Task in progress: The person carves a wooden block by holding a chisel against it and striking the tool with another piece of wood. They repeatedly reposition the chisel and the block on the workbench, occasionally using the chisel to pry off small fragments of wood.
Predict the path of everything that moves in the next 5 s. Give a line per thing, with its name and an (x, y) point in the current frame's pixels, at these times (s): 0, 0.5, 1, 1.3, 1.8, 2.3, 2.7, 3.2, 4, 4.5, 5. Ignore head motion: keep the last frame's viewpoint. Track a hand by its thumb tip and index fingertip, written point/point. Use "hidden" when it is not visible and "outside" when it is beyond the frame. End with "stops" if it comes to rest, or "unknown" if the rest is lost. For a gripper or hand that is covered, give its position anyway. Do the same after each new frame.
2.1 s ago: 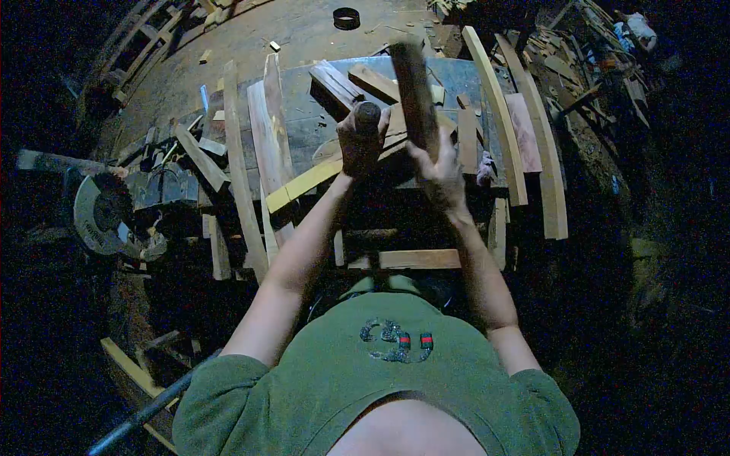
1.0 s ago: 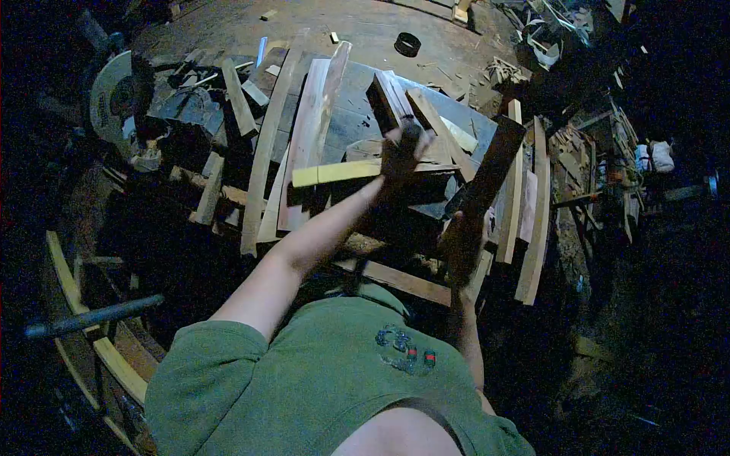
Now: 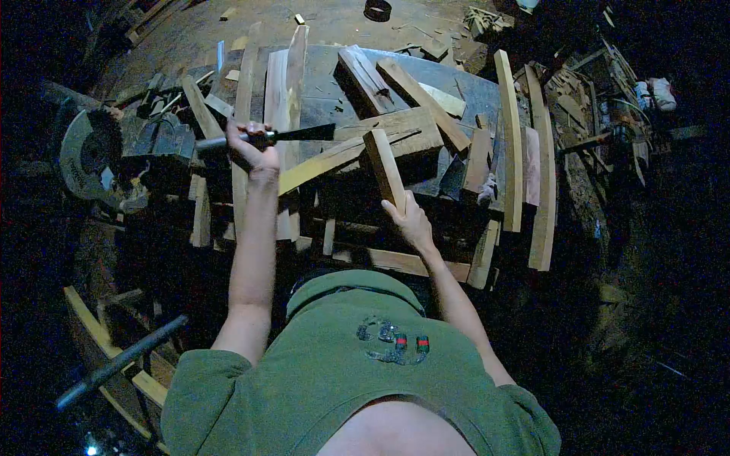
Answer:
chisel with dark handle: (266, 138) (283, 184) (337, 99) (353, 92) (356, 100) (353, 103) (347, 102) (361, 111) (367, 134) (331, 126) (319, 123)
wooden striking stick: (388, 173) (399, 170) (411, 168) (411, 169) (412, 169) (411, 170) (410, 171) (412, 169) (374, 106) (413, 153) (413, 156)
long yellowish wooden workpiece: (346, 154) (349, 156) (364, 146) stops
left hand: (228, 120)/(239, 130) (304, 184)/(309, 155) (370, 94)/(363, 93) (391, 76)/(383, 87) (390, 86)/(382, 98) (383, 88)/(375, 97) (376, 87)/(369, 99) (391, 100)/(383, 108) (384, 114)/(386, 113) (347, 107)/(346, 114) (301, 98)/(307, 107)
right hand: (384, 204)/(402, 201) (389, 201)/(407, 198) (403, 197)/(421, 197) (404, 197)/(421, 197) (405, 199)/(423, 196) (405, 197)/(424, 194) (404, 199)/(425, 197) (406, 196)/(423, 195) (397, 173)/(422, 129) (407, 181)/(427, 183) (404, 182)/(425, 183)

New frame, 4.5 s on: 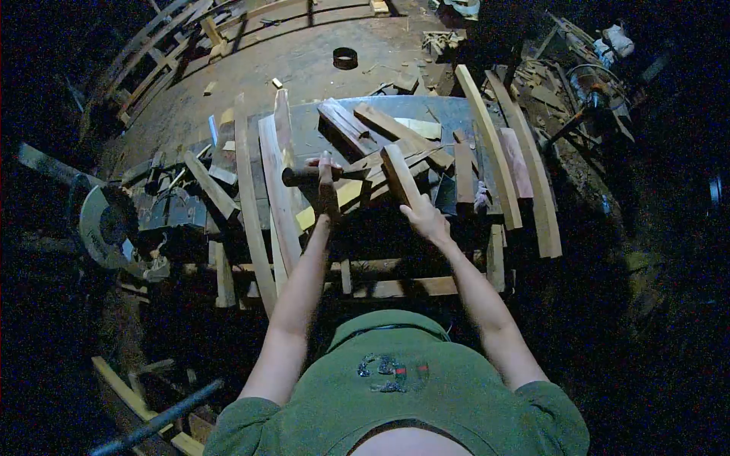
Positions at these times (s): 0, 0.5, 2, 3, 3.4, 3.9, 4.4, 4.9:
chisel with dark handle: (325, 174) (313, 173) (332, 153) (351, 161) (343, 156) (321, 171) (309, 167) (330, 161)
wooden striking stick: (403, 181) (403, 184) (402, 182) (372, 123) (415, 124) (407, 182) stops
left hand: (335, 155)/(335, 161) (293, 154)/(299, 161) (349, 134)/(343, 140) (369, 148)/(361, 152) (361, 144)/(353, 152) (339, 152)/(333, 154) (297, 147)/(297, 155) (337, 141)/(333, 145)
right hand: (403, 207)/(422, 205) (401, 209)/(420, 205) (398, 210)/(420, 205) (384, 206)/(391, 163) (419, 176)/(434, 147) (409, 209)/(428, 205) stops

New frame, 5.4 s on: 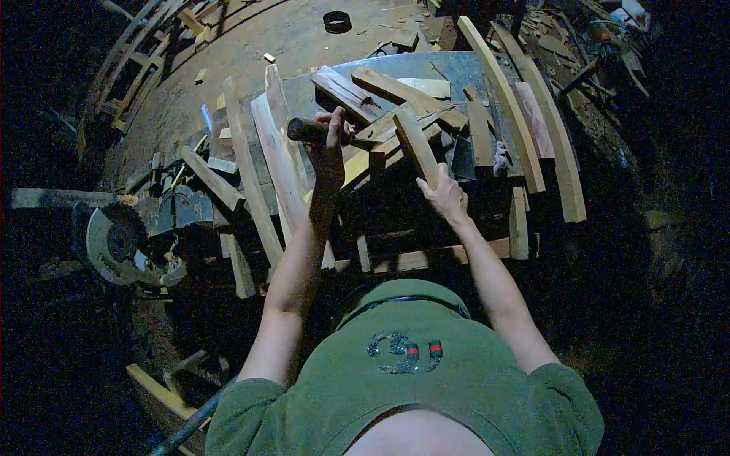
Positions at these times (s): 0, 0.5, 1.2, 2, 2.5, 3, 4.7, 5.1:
chisel with dark handle: (331, 136) (345, 125) (361, 146) (314, 147) (297, 153) (322, 125) (351, 126) (330, 134)
wooden striking stick: (419, 150) (418, 121) (371, 121) (428, 152) (427, 156) (427, 157) (368, 79) (403, 110)
left hand: (339, 112)/(335, 120) (367, 105)/(365, 116) (381, 118)/(380, 118) (303, 123)/(301, 131) (275, 128)/(281, 137) (339, 102)/(337, 113) (365, 115)/(365, 127) (348, 112)/(347, 121)
right hand: (419, 180)/(439, 171) (414, 152)/(430, 145) (410, 177)/(427, 138) (426, 182)/(445, 176) (425, 187)/(449, 174) (425, 185)/(446, 177) (383, 171)/(392, 129) (407, 154)/(426, 127)

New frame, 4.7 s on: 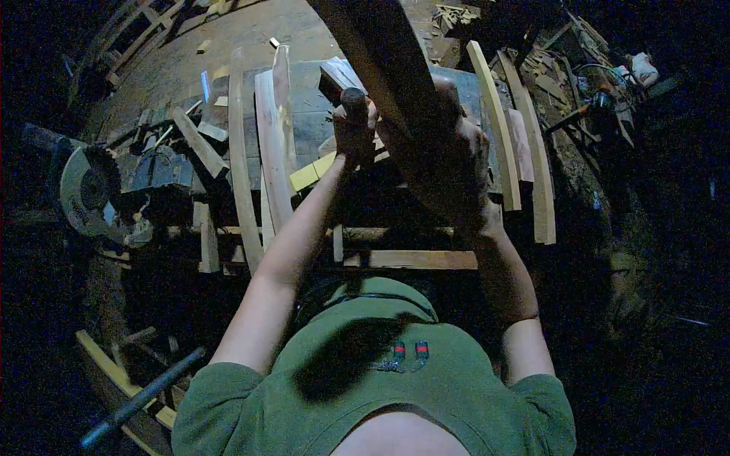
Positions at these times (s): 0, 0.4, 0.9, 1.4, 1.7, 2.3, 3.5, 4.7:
chisel with dark handle: (356, 114) (337, 115) (325, 121) (330, 126) (303, 139) (332, 114) (333, 120) (342, 122)
wooden striking stick: (394, 68) (411, 107) (412, 152) stops
left hand: (372, 106)/(368, 117) (359, 98)/(356, 106) (327, 97)/(328, 110) (335, 101)/(329, 109) (289, 114)/(292, 126) (349, 93)/(341, 102) (356, 99)/(348, 107) (366, 100)/(360, 112)
right hand: (387, 154)/(403, 117) (407, 146)/(428, 127) (406, 179)/(427, 178) stops

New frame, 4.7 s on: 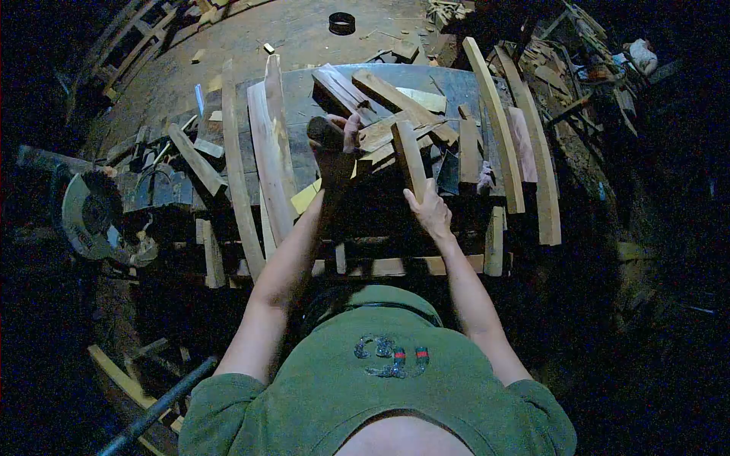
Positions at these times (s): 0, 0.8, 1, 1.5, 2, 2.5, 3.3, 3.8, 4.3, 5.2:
chisel with dark handle: (333, 139) (350, 165) (350, 165) (351, 164) (321, 148) (295, 153) (277, 162) (319, 139) (322, 137) (343, 140)
wooden striking stick: (411, 161) (351, 143) (357, 128) (364, 151) (411, 171) (411, 172) (408, 176) (408, 175) (408, 175) (397, 86)
left hand: (357, 114)/(351, 127) (374, 140)/(362, 131) (375, 144)/(364, 131) (359, 159)/(346, 152) (315, 177)/(308, 177) (279, 132)/(283, 139) (244, 147)/(256, 157) (325, 113)/(317, 122) (334, 112)/(329, 122) (366, 123)/(356, 129)
right hand: (406, 191)/(428, 185) (399, 198)/(406, 167) (387, 224)/(409, 180) (402, 210)/(417, 180) (405, 200)/(425, 194) (406, 203)/(427, 198) (404, 206)/(425, 198) (404, 206)/(424, 198) (405, 206)/(427, 193) (397, 179)/(421, 148)

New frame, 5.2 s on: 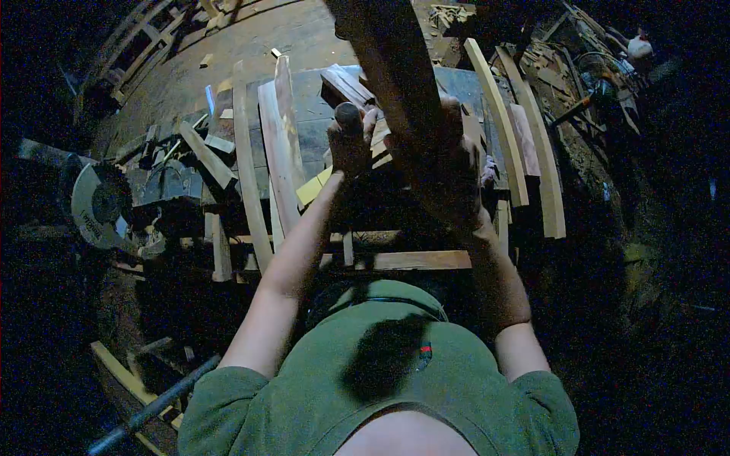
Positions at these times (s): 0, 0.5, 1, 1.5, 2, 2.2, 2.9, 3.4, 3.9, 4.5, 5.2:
chisel with dark handle: (351, 129) (345, 151) (336, 132) (299, 151) (313, 130) (324, 130) (326, 130) (343, 132) (338, 132) (284, 159) (311, 196)
wooden striking stick: (401, 74) (340, 113) (378, 92) (398, 154) (399, 154) (400, 154) (400, 155) (348, 109) (367, 95) (404, 156) (403, 155)
left hand: (373, 113)/(364, 119) (363, 122)/(357, 126) (351, 115)/(341, 112) (282, 131)/(287, 139) (321, 107)/(314, 115) (338, 109)/(334, 119) (348, 110)/(342, 120) (365, 108)/(360, 112) (359, 122)/(352, 129) (258, 142)/(269, 149) (336, 187)/(336, 159)
right hand: (403, 159)/(424, 130) (378, 163)/(390, 124) (382, 150)/(402, 113) (398, 185)/(419, 178) (398, 186)/(419, 178) (398, 185)/(419, 178) (397, 183)/(417, 176) (381, 143)/(395, 104) (388, 156)/(405, 115) (401, 188)/(422, 177) (400, 187)/(420, 179)

